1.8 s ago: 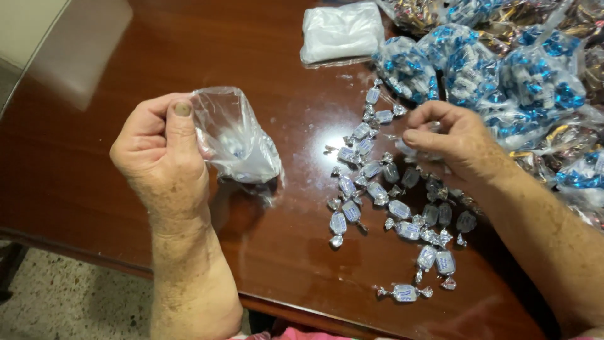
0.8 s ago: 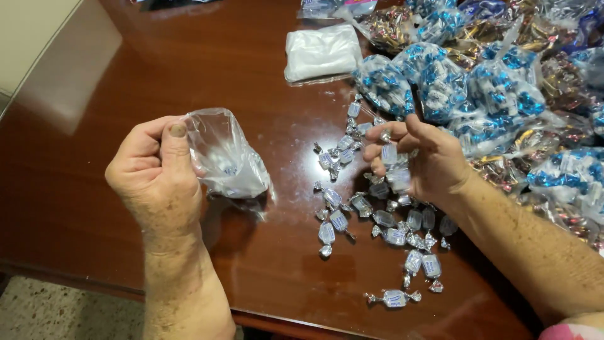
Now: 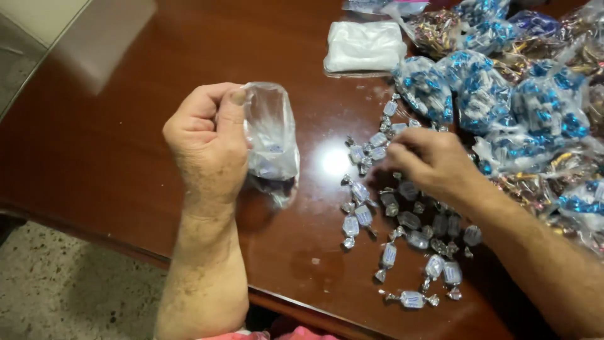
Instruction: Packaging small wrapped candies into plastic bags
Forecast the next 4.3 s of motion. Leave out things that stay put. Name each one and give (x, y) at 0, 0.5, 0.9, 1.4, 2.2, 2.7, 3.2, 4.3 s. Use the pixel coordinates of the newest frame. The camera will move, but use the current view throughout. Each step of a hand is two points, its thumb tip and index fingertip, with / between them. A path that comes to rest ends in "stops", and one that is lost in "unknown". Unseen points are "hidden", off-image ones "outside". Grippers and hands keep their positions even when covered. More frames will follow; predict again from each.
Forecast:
small clear bag of silver candies: (271, 139) (261, 144) (262, 144) (255, 147) (243, 157) (260, 149) (235, 144) (256, 130)
left hand: (237, 89)/(244, 95) (225, 92)/(239, 96) (225, 95)/(240, 98) (226, 98)/(240, 104) (200, 96)/(218, 106) (204, 96)/(220, 101) (157, 105)/(162, 81) (281, 147)/(276, 138)
right hand: (388, 150)/(384, 154) (363, 147)/(368, 136) (385, 164)/(397, 157) (308, 120)/(315, 114) (245, 128)/(227, 88) (293, 128)/(279, 119) (279, 128)/(273, 127) (235, 89)/(292, 109)

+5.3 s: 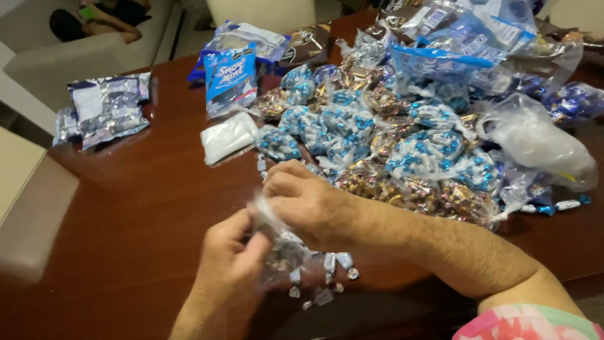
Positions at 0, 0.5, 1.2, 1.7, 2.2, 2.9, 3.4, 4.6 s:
small clear bag of silver candies: (281, 246) (286, 263) (276, 234) (264, 232) (274, 239) (264, 235) (301, 165) (345, 146)
bunch of silver-wrapped candies: (326, 264) (326, 264) (326, 264) (326, 264) (326, 264) (326, 264) (326, 264) (269, 208)
left hand: (270, 234)/(283, 230) (281, 249)/(289, 250) (269, 221)/(270, 210) (261, 217)/(265, 219) (265, 223)/(265, 227) (261, 217)/(262, 216) (250, 208)/(236, 182) (282, 263)/(299, 227)
right hand: (272, 216)/(268, 215) (273, 227)/(260, 228) (293, 226)/(291, 222) (272, 216)/(260, 202) (276, 218)/(277, 220) (266, 222)/(266, 215) (339, 115)/(337, 127) (368, 171)/(340, 161)

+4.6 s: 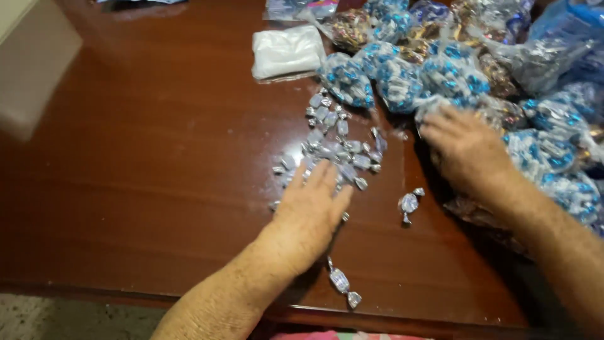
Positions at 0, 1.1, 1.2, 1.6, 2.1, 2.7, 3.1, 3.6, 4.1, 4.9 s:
tied bag of blue and white candies: (347, 80) (331, 67) (331, 68) (452, 19) (477, 31) stops
bunch of silver-wrapped candies: (326, 156) (284, 148) (285, 149) (286, 154) (288, 150) (294, 158) stops
left hand: (321, 220)/(350, 188) (347, 215)/(338, 147) (350, 228)/(346, 161) (342, 219)/(341, 164) (370, 228)/(382, 185) (568, 172)/(599, 178) outside outside outside outside
right hand: (448, 150)/(419, 127) (330, 88)/(322, 64) (327, 76)/(331, 63) (479, 13)/outside outside outside outside outside outside outside

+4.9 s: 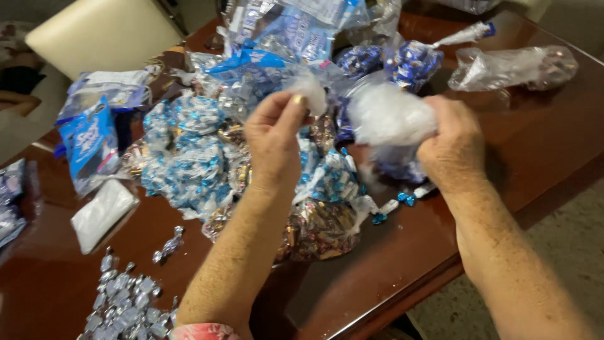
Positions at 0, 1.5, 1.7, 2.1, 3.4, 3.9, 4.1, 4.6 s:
empty clear plastic bag: (308, 93) outside outside (28, 336) (37, 275) (41, 261) outside outside
left hand: (301, 99)/(304, 98) outside outside outside outside outside (7, 293)/(8, 288) outside
right hand: (433, 128)/(424, 99) (74, 309)/(47, 309) (37, 337)/outside (41, 313)/(32, 314) (63, 228)/(71, 226) (62, 228)/(60, 208) (55, 285)/outside (50, 282)/(50, 266)

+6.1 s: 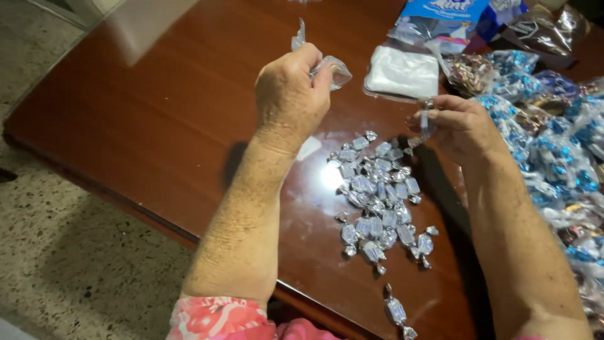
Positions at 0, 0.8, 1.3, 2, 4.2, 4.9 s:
empty clear plastic bag: (328, 74) (336, 87) (362, 105) (363, 110) (303, 94) (317, 90)
left hand: (330, 66)/(315, 75) (340, 76)/(322, 86) (358, 80)/(348, 98) (356, 88)/(354, 103) (271, 36)/(275, 52) (289, 37)/(291, 59)
right hand: (425, 116)/(421, 103) (396, 150)/(392, 146) (409, 127)/(406, 121) (429, 121)/(421, 129) (379, 163)/(356, 140) (388, 138)/(383, 138)

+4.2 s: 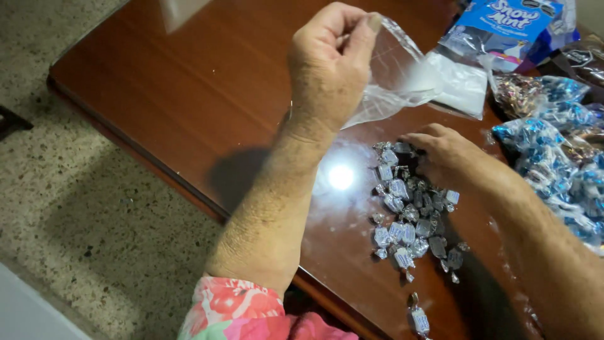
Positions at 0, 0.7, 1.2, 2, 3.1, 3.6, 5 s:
empty clear plastic bag: (392, 80) (407, 78) (409, 83) (428, 118) (407, 89) (415, 98) (403, 123)
left hand: (377, 15)/(374, 33) (397, 19)/(387, 43) (398, 23)/(389, 52) (429, 64)/(409, 85) (403, 40)/(391, 67) (411, 50)/(401, 75) (414, 69)/(404, 92)
right hand: (422, 166)/(401, 139) (435, 143)/(429, 142) (416, 139)/(406, 139) (466, 84)/(479, 65) (451, 147)/(437, 131) (456, 184)/(455, 181) (426, 128)/(431, 86)

